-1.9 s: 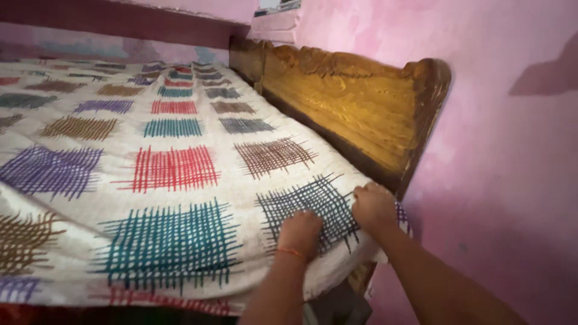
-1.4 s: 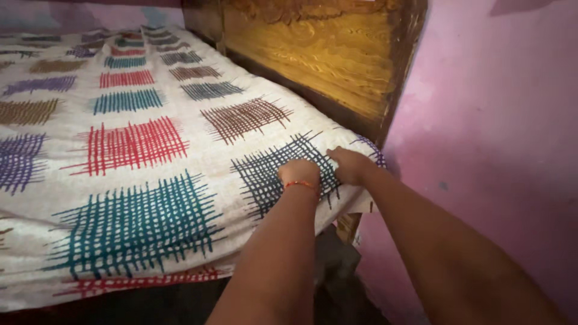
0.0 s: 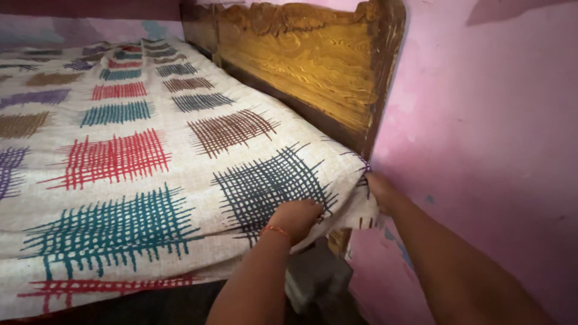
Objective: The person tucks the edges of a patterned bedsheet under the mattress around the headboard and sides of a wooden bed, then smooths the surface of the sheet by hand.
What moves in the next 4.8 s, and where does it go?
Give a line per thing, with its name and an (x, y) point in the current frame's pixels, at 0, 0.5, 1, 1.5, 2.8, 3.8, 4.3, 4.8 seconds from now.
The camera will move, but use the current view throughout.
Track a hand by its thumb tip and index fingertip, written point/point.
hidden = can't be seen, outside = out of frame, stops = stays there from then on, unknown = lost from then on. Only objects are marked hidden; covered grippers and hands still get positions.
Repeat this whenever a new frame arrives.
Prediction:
white bedsheet with colorful checked squares: (144, 162) (131, 166) (67, 167) (5, 175) outside outside outside outside
left hand: (312, 218)/(317, 216) (304, 237)/(310, 225) (220, 249)/(216, 224) (15, 301)/(18, 267) outside outside outside outside
right hand: (368, 178)/(361, 183) (371, 193)/(372, 188) (218, 204)/(206, 185) (29, 279)/(23, 259) outside outside outside (99, 324)/(88, 316)

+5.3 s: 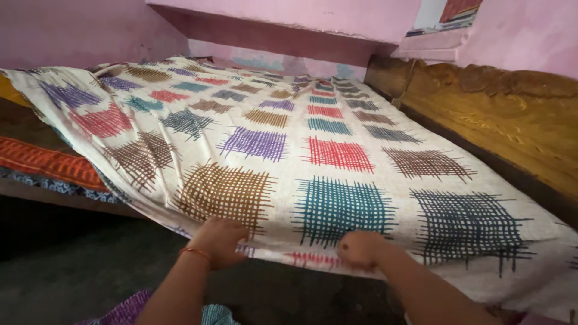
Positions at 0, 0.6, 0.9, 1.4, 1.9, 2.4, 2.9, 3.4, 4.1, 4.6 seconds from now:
white bedsheet with colorful checked squares: (271, 153) (281, 152) (279, 142) (247, 129) (265, 123) (266, 101) (267, 96) (257, 108) (231, 128) (190, 120)
left hand: (240, 252)/(241, 240) (283, 204)/(266, 191) (250, 175)/(241, 171) (202, 165)/(190, 157) (222, 146)/(221, 137) (231, 141)/(231, 131) (236, 140)/(235, 132) (238, 132)/(235, 123) (219, 145)/(220, 135) (170, 152)/(171, 142)
right hand: (341, 250)/(344, 250) (320, 205)/(324, 197) (301, 180)/(299, 168) (234, 160)/(238, 148) (232, 130)/(237, 122) (238, 132)/(244, 124) (240, 145)/(244, 135) (241, 136)/(246, 128) (227, 148)/(234, 140) (174, 157)/(188, 147)

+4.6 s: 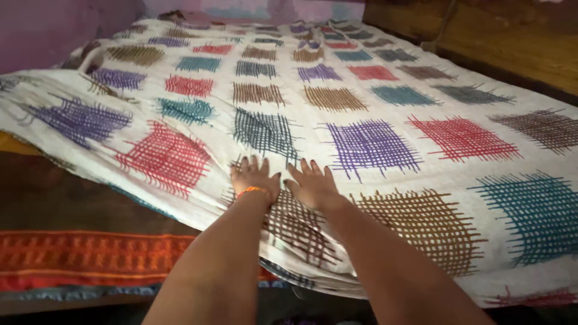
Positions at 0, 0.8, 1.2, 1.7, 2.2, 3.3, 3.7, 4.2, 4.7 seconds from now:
white bedsheet with colorful checked squares: (289, 126) (275, 113) (268, 133) (255, 146) (254, 151) (251, 172) (248, 173) (246, 157) (247, 152)
left hand: (277, 175)/(265, 158) (131, 176)/(82, 178) (133, 173)/(121, 171) (69, 185)/(18, 193) (88, 214)/(74, 199) (161, 289)/(159, 276) (170, 265)/(167, 266) (184, 229)/(169, 209) (136, 209)/(115, 196)
right hand: (287, 182)/(290, 162) (224, 195)/(221, 170) (200, 191)/(214, 173) (158, 238)/(141, 216) (175, 238)/(173, 230) (180, 305)/(194, 289) (188, 273)/(186, 267) (221, 227)/(229, 218) (214, 214)/(225, 188)

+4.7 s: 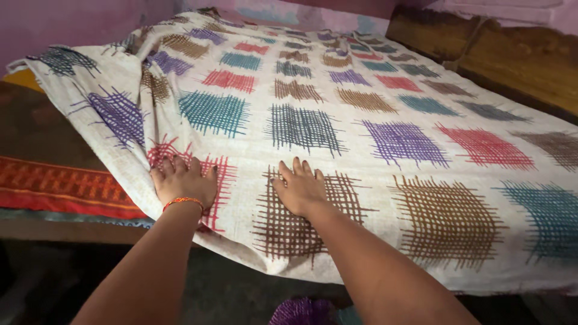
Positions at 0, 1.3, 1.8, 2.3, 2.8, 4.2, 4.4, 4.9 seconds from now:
white bedsheet with colorful checked squares: (307, 131) (253, 66) (253, 59) (239, 87) (239, 100) (210, 104) (218, 101) (209, 102)
left hand: (212, 168)/(191, 157) (192, 99)/(181, 90) (193, 102)/(178, 92) (191, 108)/(180, 95) (173, 123)/(166, 108) (91, 122)/(45, 93) (91, 108)/(51, 102) outside/(15, 89)
right hand: (274, 181)/(282, 162) (198, 98)/(203, 85) (197, 101)/(203, 89) (197, 110)/(207, 100) (183, 121)/(194, 109) (132, 138)/(151, 124) (129, 137)/(148, 123) (135, 146)/(155, 126)

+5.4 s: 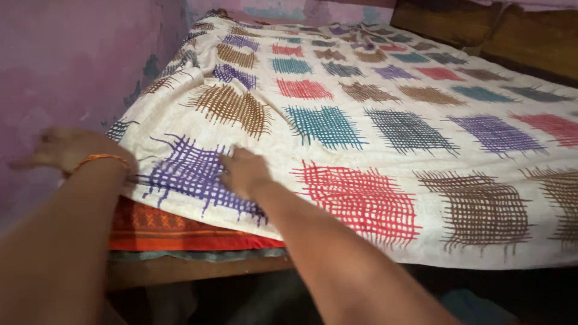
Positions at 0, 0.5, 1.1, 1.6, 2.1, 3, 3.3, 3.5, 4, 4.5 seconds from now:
white bedsheet with colorful checked squares: (330, 126) (333, 130) (310, 140) (308, 145) (309, 156) (318, 160) (323, 159) (316, 160) (311, 155) (317, 149)
left hand: (121, 158)/(79, 140) (162, 158)/(139, 139) (56, 182)/(56, 174) (57, 212)/(52, 209) (32, 235)/outside (67, 205)/(40, 204) (35, 222)/(18, 216) (36, 228)/(18, 219) (196, 202)/(184, 172) (252, 183)/(234, 156)
right hand: (220, 177)/(221, 155) (170, 226)/(170, 184) (118, 219)/(123, 214) (103, 241)/(89, 228) (97, 280)/(65, 273) (180, 238)/(169, 207) (184, 236)/(176, 219) (180, 239)/(175, 221) (205, 212)/(213, 187) (270, 163)/(278, 144)

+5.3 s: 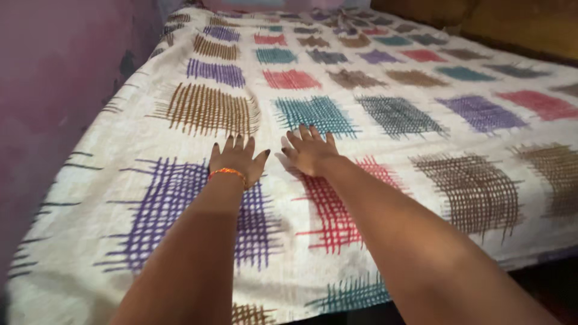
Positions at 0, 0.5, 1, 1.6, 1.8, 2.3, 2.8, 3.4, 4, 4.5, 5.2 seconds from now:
white bedsheet with colorful checked squares: (307, 135) (317, 100) (310, 111) (335, 47) stops
left hand: (265, 151)/(250, 135) (285, 136)/(264, 120) (282, 142)/(264, 127) (235, 66)/(234, 57) (220, 5)/(217, 8) outside outside outside outside outside outside
right hand: (281, 149)/(289, 130) (295, 132)/(300, 114) (300, 138)/(305, 124) (298, 38)/(301, 44) outside/(292, 3) outside outside outside outside outside outside

